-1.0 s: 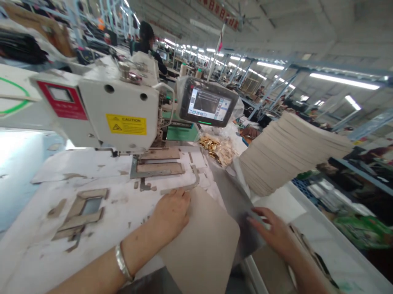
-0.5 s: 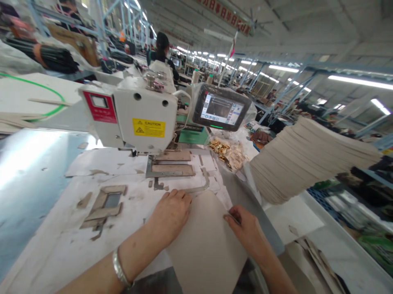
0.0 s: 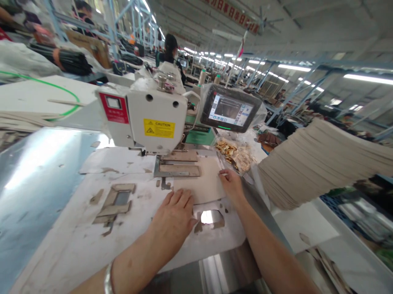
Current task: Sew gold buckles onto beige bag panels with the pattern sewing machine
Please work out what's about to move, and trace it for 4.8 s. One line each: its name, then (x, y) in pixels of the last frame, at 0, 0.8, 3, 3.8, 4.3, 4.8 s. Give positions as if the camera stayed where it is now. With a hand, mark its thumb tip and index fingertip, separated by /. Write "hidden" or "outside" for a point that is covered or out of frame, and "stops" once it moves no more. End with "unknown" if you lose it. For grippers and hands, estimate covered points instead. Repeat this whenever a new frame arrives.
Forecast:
beige bag panel: (196, 180) (187, 174) (190, 171) stops
left hand: (191, 215)/(193, 200) (187, 212)/(180, 189) (102, 185)/(93, 195) unknown
right hand: (221, 174)/(219, 174) (208, 168)/(204, 165) unknown

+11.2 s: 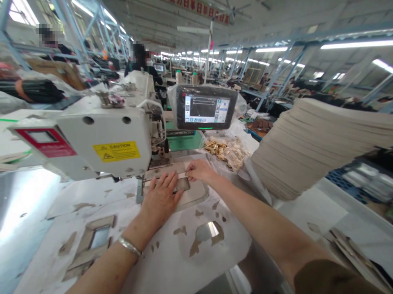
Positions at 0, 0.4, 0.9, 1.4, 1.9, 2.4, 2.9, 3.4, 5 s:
beige bag panel: (181, 186) (181, 186) (175, 187) (175, 187) (163, 190) (139, 198) (146, 191) (168, 185) hidden
gold buckle: (189, 175) (188, 174) (188, 174) (189, 174) (178, 177) (157, 182) (161, 177) (182, 173) hidden
narrow beige strap: (178, 176) (175, 176) (169, 178) (169, 179) (158, 181) (132, 188) (139, 181) (162, 177) hidden
left hand: (181, 190)/(179, 176) (188, 188)/(186, 173) (167, 193)/(162, 185) (158, 196)/(151, 193) (145, 198)/(136, 196) (119, 206)/(108, 203) (125, 200)/(117, 194) (137, 210)/(138, 205) (158, 219)/(160, 216)
right hand: (188, 175)/(187, 173) (187, 175)/(189, 176) (187, 176)/(189, 176) (188, 176)/(190, 176) (178, 180)/(179, 181) (157, 186)/(156, 187) (161, 180)/(160, 181) (182, 174)/(182, 175) unknown

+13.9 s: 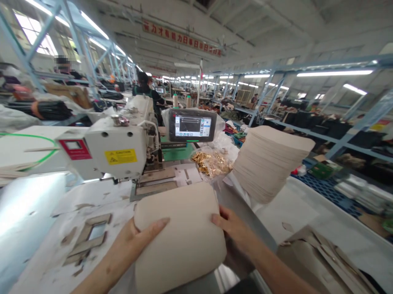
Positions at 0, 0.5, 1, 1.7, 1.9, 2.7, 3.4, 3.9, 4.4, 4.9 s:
bundle of beige bag panels: (179, 234) (172, 213) (158, 262) (163, 281) (163, 279) (166, 264) stops
beige bag panel: hidden hidden hidden (154, 280) (156, 276) (211, 194) (168, 188) stops
left hand: (171, 218)/(168, 212) (180, 203)/(163, 201) (206, 258)/(201, 227) (132, 241)/(136, 223) (128, 247)/(130, 233) (160, 224)/(163, 226) (118, 217)/(131, 212) (122, 225)/(142, 213) (121, 227)/(141, 212) (122, 228)/(142, 211)
right hand: (211, 217)/(204, 213) (166, 285)/(186, 204) unknown

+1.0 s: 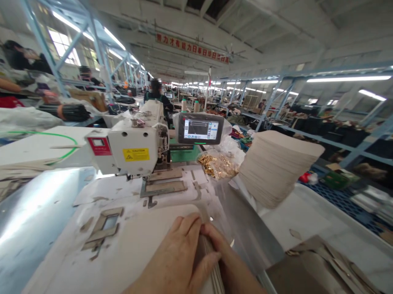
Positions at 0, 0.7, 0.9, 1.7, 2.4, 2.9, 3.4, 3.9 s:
bundle of beige bag panels: (166, 253) (169, 275) (169, 272) (172, 258) stops
beige bag panel: hidden (161, 271) (163, 267) (216, 196) (175, 188) stops
left hand: (212, 252)/(207, 224) (143, 233)/(145, 217) (139, 238)/(141, 226) (168, 220)/(170, 223) (130, 211)/(141, 207) (133, 219)/(151, 209) (132, 220)/(150, 209) (132, 222)/(150, 207)

